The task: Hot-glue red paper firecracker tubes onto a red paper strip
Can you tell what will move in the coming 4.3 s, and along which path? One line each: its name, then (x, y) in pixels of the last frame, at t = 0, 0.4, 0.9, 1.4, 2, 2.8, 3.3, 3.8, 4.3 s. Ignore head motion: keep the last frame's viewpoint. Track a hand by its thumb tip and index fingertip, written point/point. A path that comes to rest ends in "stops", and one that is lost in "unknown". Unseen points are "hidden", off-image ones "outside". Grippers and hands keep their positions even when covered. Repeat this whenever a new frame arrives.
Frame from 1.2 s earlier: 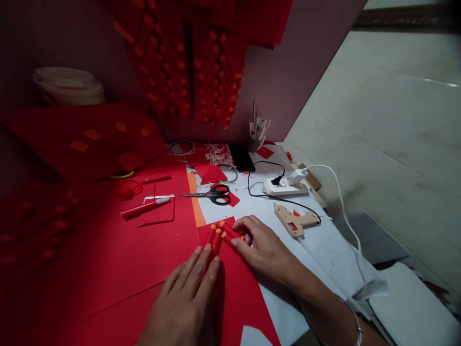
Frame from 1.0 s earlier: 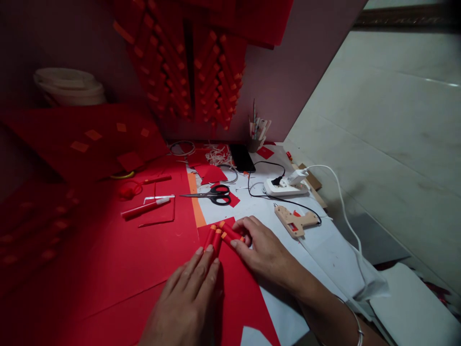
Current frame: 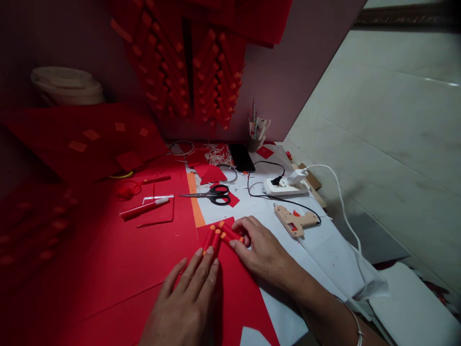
red paper firecracker tube with orange bands: hidden hidden hidden hidden hidden hidden hidden (209, 266) (211, 244)
left hand: (194, 303)/(219, 265) (199, 291)/(214, 258) (205, 287)/(215, 256) (211, 290)/(224, 260) (214, 290)/(224, 261) unknown
right hand: (235, 241)/(232, 234) (240, 230)/(235, 235) (236, 237)/(235, 233) (234, 240)/(233, 236) (234, 237)/(234, 235) (238, 233)/(238, 240) (235, 244)/(233, 249) (229, 246)/(220, 231) (222, 248)/(222, 247)

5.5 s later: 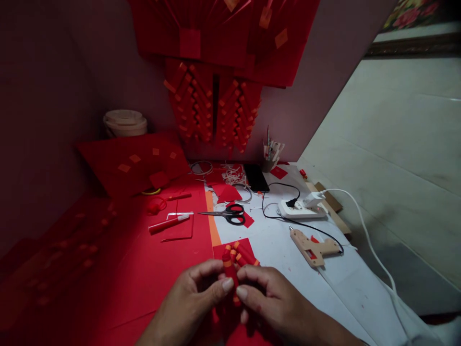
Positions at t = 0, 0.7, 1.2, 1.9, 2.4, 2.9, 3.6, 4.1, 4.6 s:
beige hot glue gun: (312, 248) (312, 248) (312, 248) (291, 249) (272, 260) stops
left hand: (234, 283)/(232, 280) (235, 274)/(228, 268) (233, 272)/(230, 266) (236, 276)/(234, 279) (231, 275)/(239, 278) stops
right hand: (234, 293)/(233, 304) (330, 248)/(315, 238) (331, 259)/(310, 232) (283, 272)/(268, 244) (269, 284)/(251, 257) (269, 289)/(250, 265) (270, 290)/(250, 264) stops

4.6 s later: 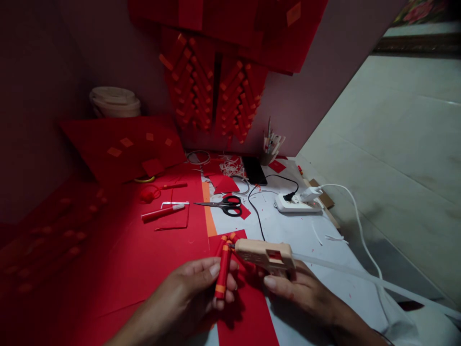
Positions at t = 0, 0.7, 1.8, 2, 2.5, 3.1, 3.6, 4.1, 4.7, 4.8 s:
red paper firecracker tube with orange bands: (223, 276) (223, 276) (223, 276) (220, 269) (217, 264) (218, 263) (225, 268) (229, 269) stops
beige hot glue gun: (267, 255) (267, 257) (268, 255) (274, 250) (297, 233) (299, 238) stops
left hand: (228, 264)/(236, 268) (227, 264)/(235, 268) (226, 266)/(239, 268) (225, 263)/(235, 265) (225, 262)/(223, 261) (228, 266)/(222, 259) (234, 279)/(222, 272) (219, 287)/(223, 297) (219, 287)/(229, 291) (220, 287)/(229, 291)
right hand: (265, 283)/(244, 257) (264, 285)/(243, 257) (264, 282)/(245, 253) (268, 267)/(256, 248) (314, 243)/(296, 227) (328, 246)/(308, 225) (265, 260)/(250, 253) (245, 262)/(235, 262) stops

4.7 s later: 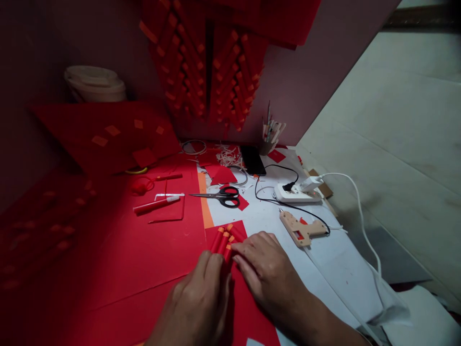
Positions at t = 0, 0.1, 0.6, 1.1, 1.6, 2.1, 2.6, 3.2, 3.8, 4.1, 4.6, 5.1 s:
left hand: (215, 278)/(225, 282) (216, 279)/(226, 282) (216, 276)/(225, 282) (212, 277)/(224, 281) (214, 286)/(230, 260) (224, 292)/(235, 265) (224, 293)/(232, 266) (228, 289)/(235, 266) (231, 286)/(236, 264) (228, 288)/(234, 269) (226, 286)/(234, 267) (229, 289)/(233, 266)
right hand: (241, 255)/(230, 253) (241, 256)/(230, 253) (240, 256)/(228, 251) (239, 260)/(226, 250) (241, 260)/(226, 250) (241, 260)/(226, 251) (240, 261)/(226, 253) (240, 261)/(226, 252) (240, 260)/(226, 251) (249, 249)/(237, 244) (245, 255)/(229, 250) (242, 260)/(225, 252)

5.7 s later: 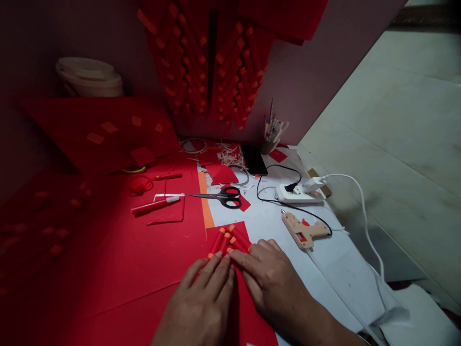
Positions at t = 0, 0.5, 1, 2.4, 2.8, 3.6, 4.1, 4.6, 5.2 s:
right hand: (245, 264)/(227, 255) (245, 263)/(228, 255) (245, 263)/(228, 254) (245, 262)/(228, 254) (255, 251)/(241, 244) (255, 250)/(242, 245) (250, 252)/(239, 247) stops

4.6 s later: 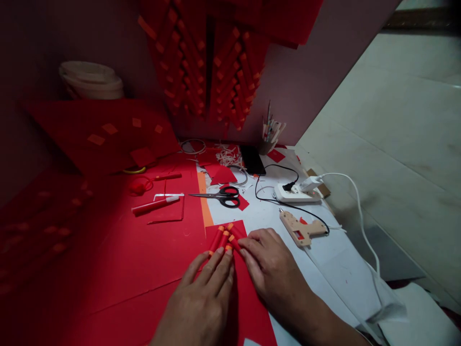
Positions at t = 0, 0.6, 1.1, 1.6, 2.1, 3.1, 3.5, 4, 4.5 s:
red paper firecracker tube with orange bands: (228, 254) (228, 254) (227, 258) (227, 258) (228, 254) (227, 254) (227, 254) (225, 265) (225, 265)
left hand: (234, 296)/(237, 269) (234, 296)/(237, 268) (238, 308)/(249, 288) (247, 312)/(252, 321) (208, 282)/(240, 264) (208, 282)/(236, 268) (208, 281)/(235, 268) (198, 266)/(216, 247) (194, 259)/(210, 245)
right hand: (247, 249)/(236, 246) (247, 250)/(236, 245) (256, 248)/(241, 241) (250, 251)/(237, 245) (250, 249)/(239, 241) (246, 251)/(236, 246) (246, 251)/(235, 245) (242, 260)/(226, 258) (241, 261)/(224, 261)

